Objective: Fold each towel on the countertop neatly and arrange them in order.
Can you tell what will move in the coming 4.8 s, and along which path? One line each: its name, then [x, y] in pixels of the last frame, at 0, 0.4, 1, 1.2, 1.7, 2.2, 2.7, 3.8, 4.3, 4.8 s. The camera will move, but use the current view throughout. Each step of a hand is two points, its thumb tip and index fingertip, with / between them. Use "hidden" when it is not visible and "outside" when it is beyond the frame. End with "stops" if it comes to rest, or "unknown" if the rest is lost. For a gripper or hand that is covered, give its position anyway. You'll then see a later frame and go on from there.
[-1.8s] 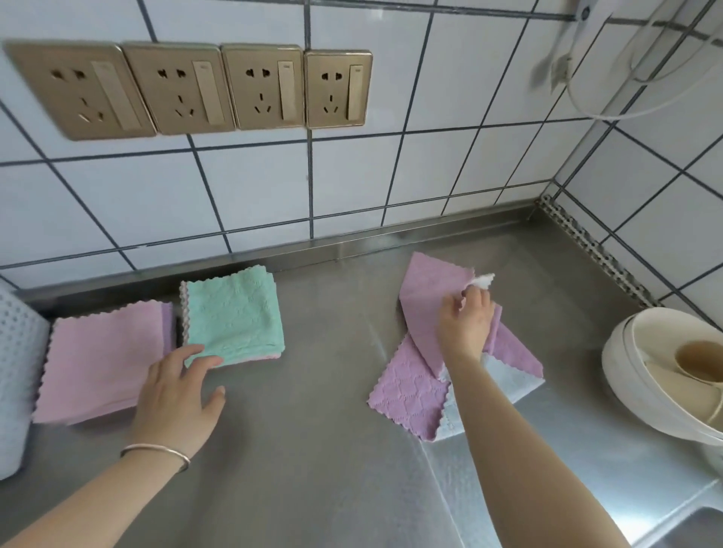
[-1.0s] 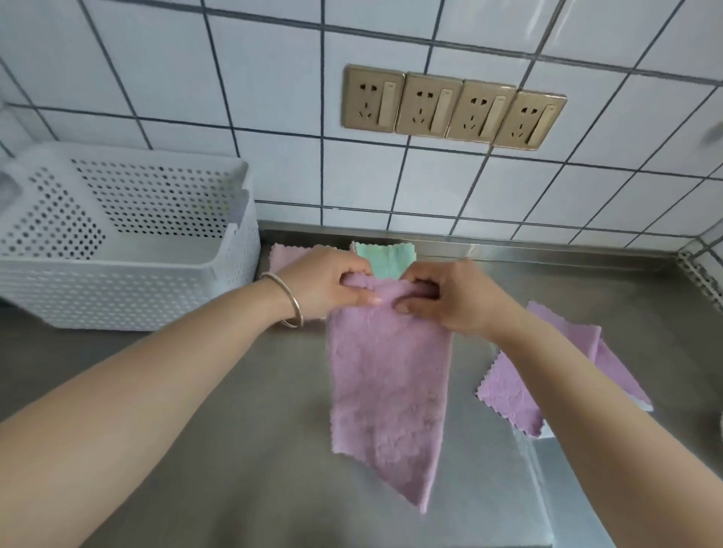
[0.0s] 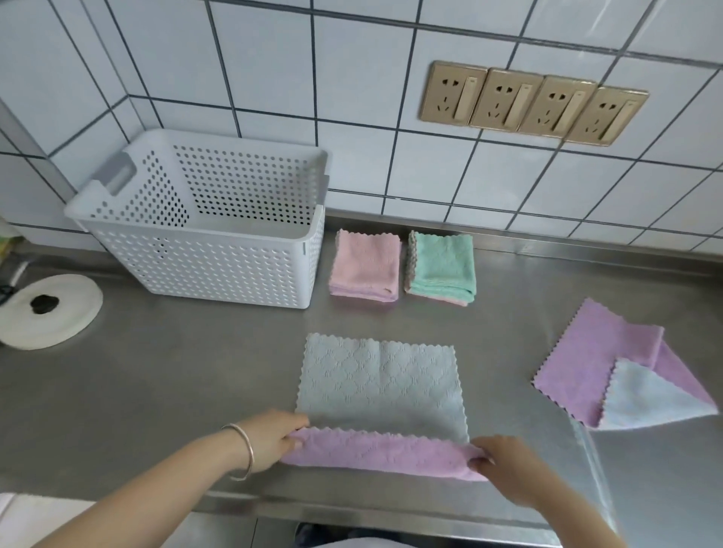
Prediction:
purple and grey towel: [382, 409] [381, 396] [381, 388] [379, 387] [382, 382] [375, 381] [367, 375] [359, 371] [333, 367] [330, 374]
left hand: [300, 438]/[293, 445] [302, 371]/[295, 378] [311, 343]/[308, 342] [313, 341]/[310, 341] [362, 366]/[361, 347] [406, 407]/[402, 363] [419, 360]/[426, 356] [359, 349]/[356, 350] [304, 342]/[299, 339] [290, 357]/[304, 354]
right hand: [471, 460]/[483, 473] [458, 396]/[455, 399] [455, 368]/[454, 367] [455, 368]/[454, 367] [467, 390]/[479, 385] [453, 414]/[469, 419] [440, 404]/[442, 403] [377, 416]/[382, 371] [368, 402]/[348, 368] [358, 413]/[344, 385]

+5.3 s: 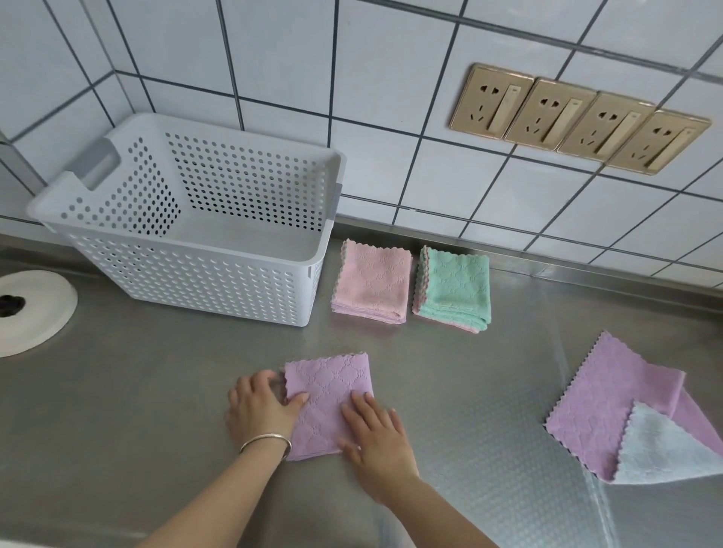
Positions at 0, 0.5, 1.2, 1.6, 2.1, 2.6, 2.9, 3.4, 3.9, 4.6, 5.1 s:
purple and grey towel: [328, 404] [346, 385] [376, 277] [368, 273] [375, 275] stops
purple and grey towel: [631, 414] [631, 414] [631, 414] [631, 414] [620, 416] [533, 417] [454, 423] [443, 272] [403, 405] [397, 428] [396, 421]
left hand: [306, 401]/[276, 385] [319, 375]/[306, 374] [352, 261]/[340, 256] [366, 274]/[351, 240] [493, 390]/[503, 369] [497, 413]/[504, 416] [423, 347]/[435, 344] [356, 186]/[367, 193] [314, 427]/[319, 445] [318, 389]/[329, 394] [322, 364]/[313, 375]
right hand: [340, 436]/[342, 408] [381, 394]/[385, 396] [405, 283]/[409, 284] [413, 293]/[422, 283] [573, 467]/[562, 467] [511, 443]/[521, 444] [523, 476]/[531, 458] [628, 279]/[615, 272] [514, 472]/[528, 492] [485, 423]/[489, 435] [479, 402]/[490, 415]

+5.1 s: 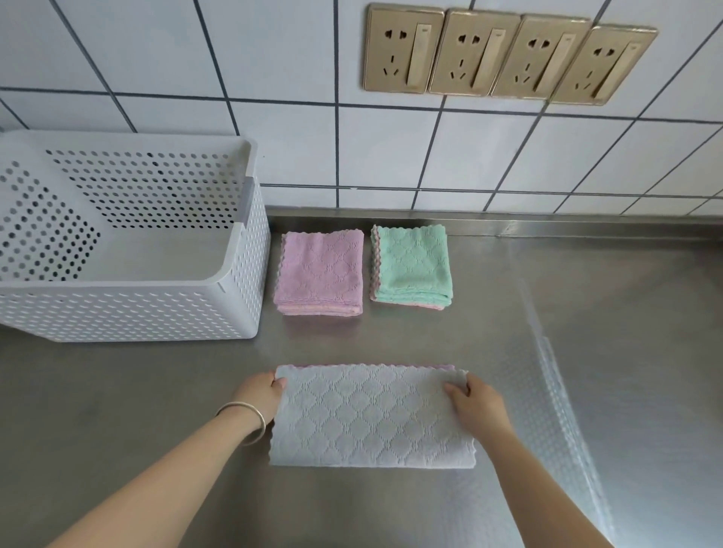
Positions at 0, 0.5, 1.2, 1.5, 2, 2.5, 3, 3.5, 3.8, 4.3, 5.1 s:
purple and grey towel: [373, 416] [371, 415] [370, 413] [369, 413] [342, 405] [335, 406] [319, 416] [313, 415] [311, 414] [316, 409] [417, 252]
green-topped stack of folded towels: [411, 266] [411, 266] [411, 266] [411, 266] [411, 266] [411, 266] [411, 266] [411, 266] [411, 266] [411, 266] [414, 303]
left hand: [279, 374]/[275, 386] [279, 371]/[275, 393] [393, 455]/[389, 376] [409, 449]/[373, 357] [344, 355]/[348, 385] [323, 375]/[322, 376] [295, 366]/[291, 383] [280, 375]/[274, 373] [280, 374]/[270, 373] [294, 396]/[275, 415] [398, 262]/[391, 237]
right hand: [450, 385]/[461, 398] [447, 382]/[455, 393] [455, 447]/[466, 433] [454, 439]/[459, 448] [356, 442]/[350, 431] [334, 449]/[335, 443] [340, 475]/[326, 414] [349, 458]/[326, 418] [319, 473]/[327, 427] [358, 402]/[361, 419] [451, 257]/[450, 264]

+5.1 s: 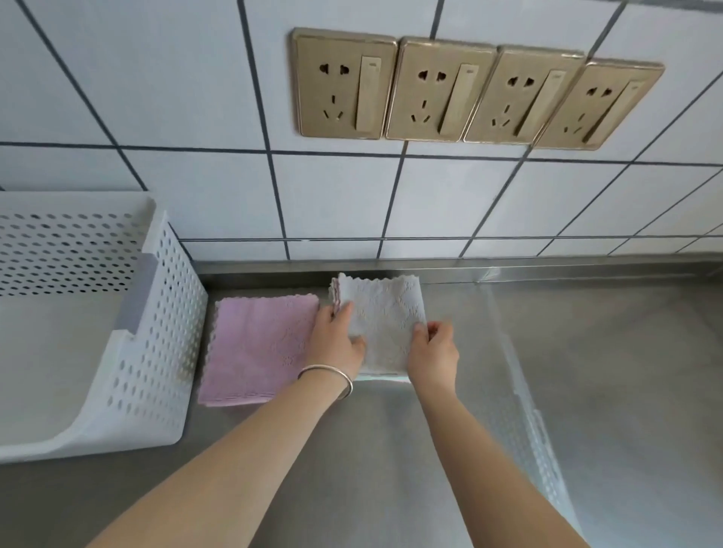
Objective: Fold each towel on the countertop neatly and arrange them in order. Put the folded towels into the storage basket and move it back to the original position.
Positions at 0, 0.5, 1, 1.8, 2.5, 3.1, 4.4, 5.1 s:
purple and grey towel: [381, 324] [374, 326] [381, 330] [376, 293] outside [13, 332] outside outside
green-topped stack of folded towels: [382, 377] [376, 378] [384, 379] [381, 374] outside outside outside outside
left hand: [360, 332]/[351, 299] [374, 328]/[343, 291] [371, 330]/[344, 295] [331, 278]/[308, 272] outside outside outside [265, 343]/[236, 306]
right hand: [423, 323]/[423, 329] [402, 315]/[403, 286] [401, 322]/[426, 295] [411, 282]/[401, 297] outside [55, 343]/[65, 349] outside [283, 338]/[321, 332]

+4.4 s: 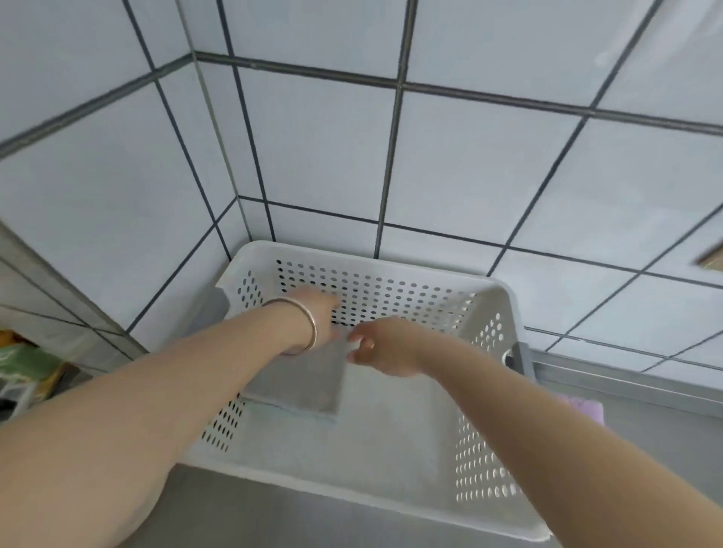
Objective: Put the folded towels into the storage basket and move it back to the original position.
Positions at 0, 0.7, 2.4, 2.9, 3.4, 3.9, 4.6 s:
purple and grey towel: [585, 411] [557, 451] [408, 347] [401, 367] [396, 383] [399, 385] [410, 399]
pink stack of folded towels: hidden hidden [399, 391] [397, 414] [395, 435] [395, 436] [404, 434]
left hand: [340, 331]/[338, 302] [598, 462]/[551, 408] [376, 333]/[365, 340] unknown
right hand: [345, 351]/[345, 330] [587, 454]/[609, 452] [439, 343]/[439, 351] unknown

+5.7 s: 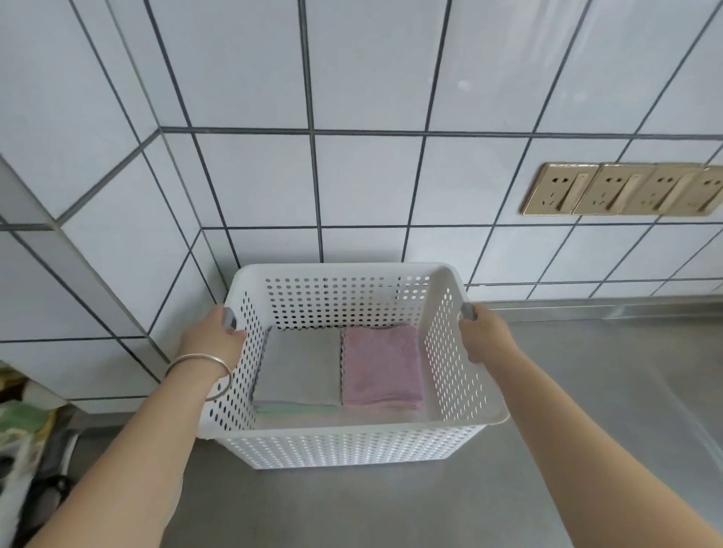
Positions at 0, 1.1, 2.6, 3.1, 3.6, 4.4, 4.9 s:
white perforated storage basket: [352, 367] outside hidden hidden hidden hidden hidden
left hand: [231, 331]/[228, 335] [441, 459]/[473, 445] unknown
right hand: [473, 322]/[461, 318] outside unknown

